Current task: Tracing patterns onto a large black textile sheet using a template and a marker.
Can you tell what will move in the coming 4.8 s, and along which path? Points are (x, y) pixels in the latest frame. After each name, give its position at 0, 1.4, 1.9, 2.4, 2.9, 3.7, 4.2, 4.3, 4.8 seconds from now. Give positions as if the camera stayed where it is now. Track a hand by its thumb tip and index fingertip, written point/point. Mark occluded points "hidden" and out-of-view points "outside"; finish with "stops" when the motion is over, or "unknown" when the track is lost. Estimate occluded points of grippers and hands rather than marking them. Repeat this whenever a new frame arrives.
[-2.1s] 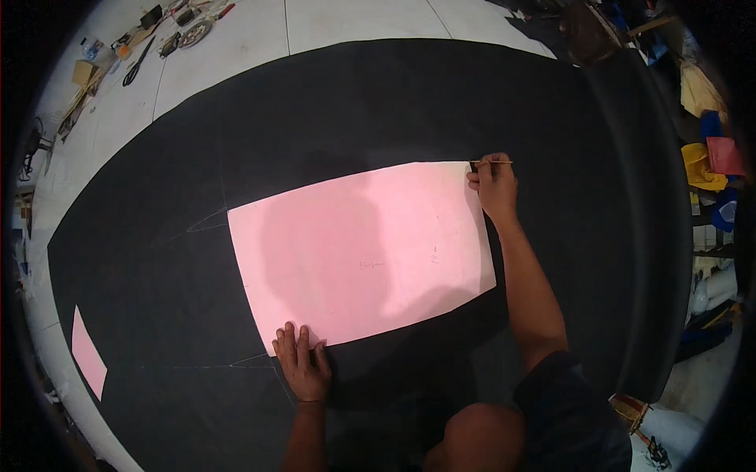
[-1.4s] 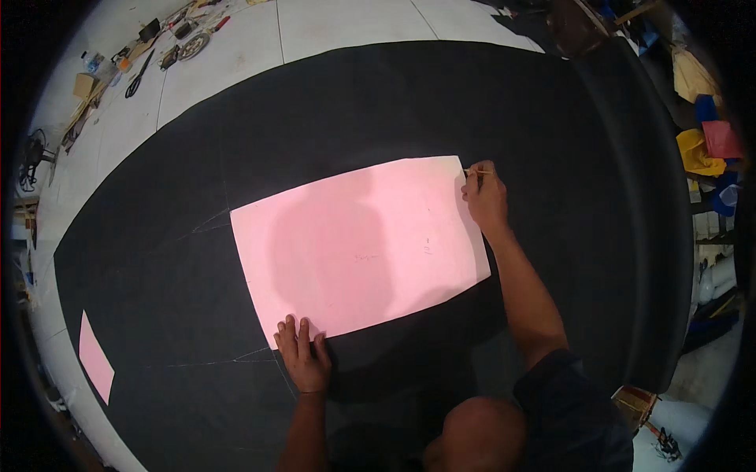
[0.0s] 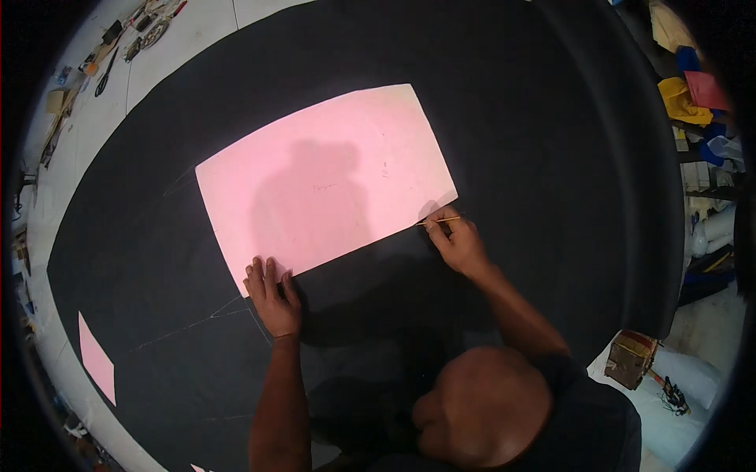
large pink paper template: (327, 182) (315, 156) (281, 71) (282, 78) (278, 80) (284, 77) (288, 75) (286, 76) (277, 78)
thin yellow marker: (438, 221) (396, 194) (359, 92) (374, 96) (376, 100) (360, 123) (361, 125) (362, 125) (373, 117)
left hand: (285, 270)/(269, 256) (284, 246)/(263, 229) (245, 133)/(232, 126) (249, 139)/(235, 131) (256, 142)/(235, 137) (247, 146)/(227, 141) (248, 143)/(227, 138) (248, 143)/(227, 139) (254, 133)/(233, 131)
right hand: (427, 220)/(431, 218) (379, 200)/(376, 182) (344, 101)/(343, 88) (358, 102)/(355, 91) (361, 105)/(361, 92) (337, 130)/(352, 126) (340, 134)/(351, 130) (340, 134)/(351, 130) (351, 126)/(360, 124)

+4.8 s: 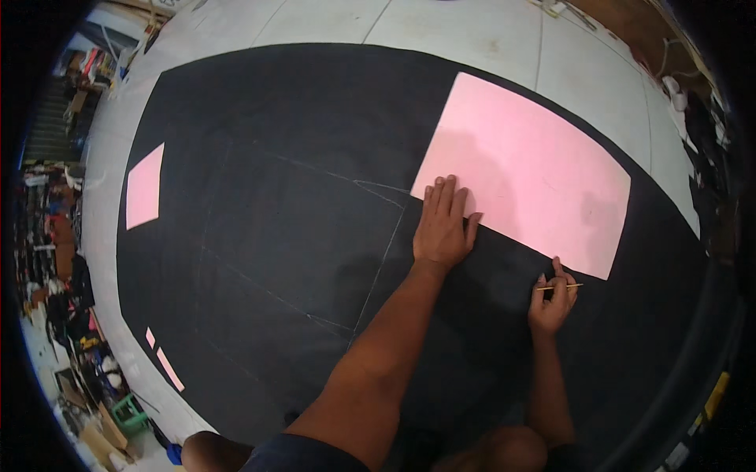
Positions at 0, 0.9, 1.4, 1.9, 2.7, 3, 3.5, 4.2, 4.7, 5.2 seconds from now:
thin yellow marker: (559, 287) (561, 289) (561, 288) (553, 288) (561, 289) (563, 288) (517, 246) (424, 176) (439, 123) (471, 58)
right hand: (540, 275)/(547, 282) (544, 276)/(549, 285) (542, 277)/(547, 285) (535, 276)/(543, 281) (542, 276)/(548, 285) (542, 275)/(549, 285) (566, 262)/(558, 255) (420, 177)/(419, 176) (434, 128)/(439, 128) (463, 58)/(466, 62)

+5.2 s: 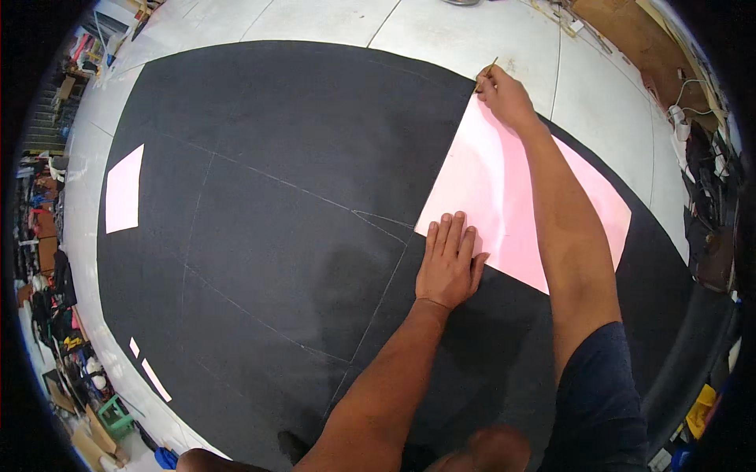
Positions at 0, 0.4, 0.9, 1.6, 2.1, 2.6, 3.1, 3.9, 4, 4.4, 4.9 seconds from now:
thin yellow marker: (487, 74) (487, 76) (557, 130) (619, 187) (616, 187) (636, 217) (635, 221) (601, 315) (601, 316) (598, 319) (582, 301)
left hand: (484, 250)/(470, 224) (482, 251)/(468, 224) (477, 249)/(464, 223) (469, 247)/(458, 221) (467, 246)/(456, 220) (466, 246)/(456, 220) (466, 245)/(456, 220) (466, 235)/(457, 211) stops
right hand: (478, 74)/(480, 78) (481, 75)/(482, 79) (551, 124)/(549, 126) (616, 178)/(612, 178) (615, 180)/(613, 181) (635, 207)/(630, 207) (633, 213)/(630, 215) (602, 308)/(599, 305) (602, 308)/(599, 305) (600, 313)/(596, 308) (577, 296)/(576, 292)

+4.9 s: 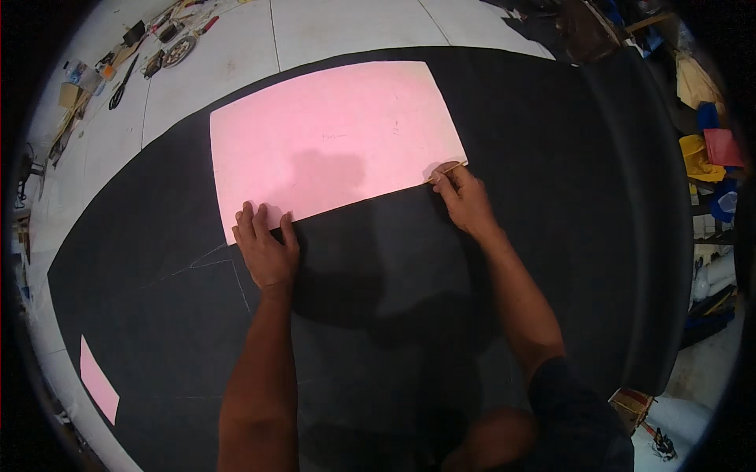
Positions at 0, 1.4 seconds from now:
large pink paper template: (335, 139) (304, 163)
thin yellow marker: (448, 171) (407, 254)
right hand: (435, 172)/(435, 169) (399, 263)/(398, 254)

